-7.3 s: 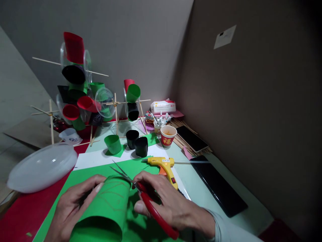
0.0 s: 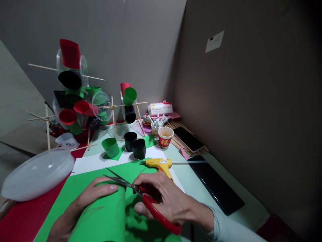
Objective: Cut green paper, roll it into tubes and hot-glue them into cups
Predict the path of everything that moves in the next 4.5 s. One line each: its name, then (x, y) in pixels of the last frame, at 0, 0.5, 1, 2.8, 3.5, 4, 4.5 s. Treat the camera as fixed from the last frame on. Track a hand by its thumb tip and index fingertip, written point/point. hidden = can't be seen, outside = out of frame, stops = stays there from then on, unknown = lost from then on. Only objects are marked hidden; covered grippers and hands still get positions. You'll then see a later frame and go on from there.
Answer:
red-handled scissors: (143, 196) (145, 189) (145, 183) (132, 198) (135, 194) (133, 197) (133, 197)
green paper cup with pen marks: hidden (89, 195) (91, 177) (92, 151) (92, 148) (89, 149) (89, 149)
right hand: (131, 212)/(138, 201) (134, 197)/(142, 194) (127, 194)/(136, 190) outside/(124, 208) (118, 233)/(126, 206) (120, 236)/(128, 210) (117, 234)/(129, 208)

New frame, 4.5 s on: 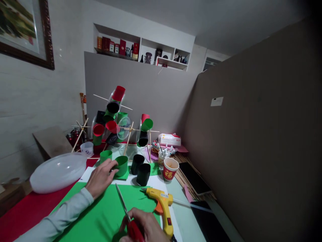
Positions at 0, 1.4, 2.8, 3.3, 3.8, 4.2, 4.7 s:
red-handled scissors: (129, 221) (150, 203) (137, 215) (132, 218) (131, 223) (132, 225) (131, 226)
green paper cup with square base: (122, 166) (122, 217) hidden (85, 218) (86, 220) (87, 221) (87, 218)
left hand: (120, 169)/(118, 165) (111, 198)/(117, 191) unknown
right hand: outside/(122, 235) (128, 212)/(141, 197) (118, 229)/(129, 219) (116, 237)/(127, 227) outside/(126, 231) (120, 236)/(130, 238) (119, 236)/outside

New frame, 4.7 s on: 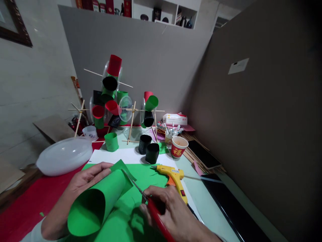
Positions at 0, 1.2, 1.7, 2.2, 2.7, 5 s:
red-handled scissors: (148, 201) (146, 205) (146, 206) (146, 208) (146, 211) (146, 207)
green paper cup with square base: (101, 198) (95, 211) (88, 218) (88, 222) (86, 224) (95, 220)
left hand: (114, 168)/(114, 169) (113, 177)/(116, 177) (113, 175)/(114, 182) (114, 179)/(112, 185) (115, 175)/(115, 184) (110, 182)/(106, 191)
right hand: (136, 211)/(151, 218) (140, 214)/(148, 223) (136, 224)/(148, 221) (136, 227)/(147, 224) (143, 221)/(147, 231) (138, 221)/(146, 220)

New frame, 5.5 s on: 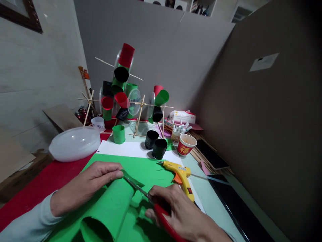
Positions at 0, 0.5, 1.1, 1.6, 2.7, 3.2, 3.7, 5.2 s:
red-handled scissors: (153, 200) (157, 193) (157, 195) (156, 198) (157, 205) (157, 205) (160, 197) (158, 201)
green paper cup with square base: (113, 200) (117, 194) (116, 197) (113, 203) hidden (105, 212) (111, 194) (113, 201)
right hand: (146, 213)/(152, 212) (150, 199)/(159, 207) (148, 204)/(159, 206) (147, 208)/(159, 208) (154, 212)/(158, 214) (145, 215)/(157, 214) (148, 207)/(162, 206) (146, 212)/(156, 211)

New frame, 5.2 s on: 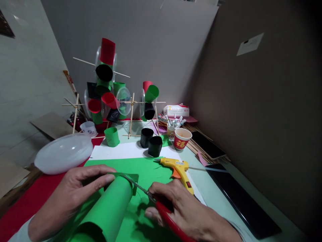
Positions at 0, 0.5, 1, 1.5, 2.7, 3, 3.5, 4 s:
green paper cup with square base: (106, 210) (101, 213) (101, 214) (92, 222) (96, 224) (96, 225) (97, 225) (94, 223)
left hand: (115, 175)/(115, 175) (113, 176)/(115, 177) (118, 172)/(118, 172) (111, 178)/(114, 183) (117, 180)/(119, 185) (117, 179)/(120, 184) (117, 179)/(116, 184) (118, 177)/(119, 180)
right hand: (144, 215)/(155, 212) (147, 212)/(160, 214) (142, 219)/(156, 211) (146, 218)/(161, 218) (137, 237)/(159, 213) (137, 234)/(159, 214) (145, 219)/(162, 219) (148, 217)/(162, 216)

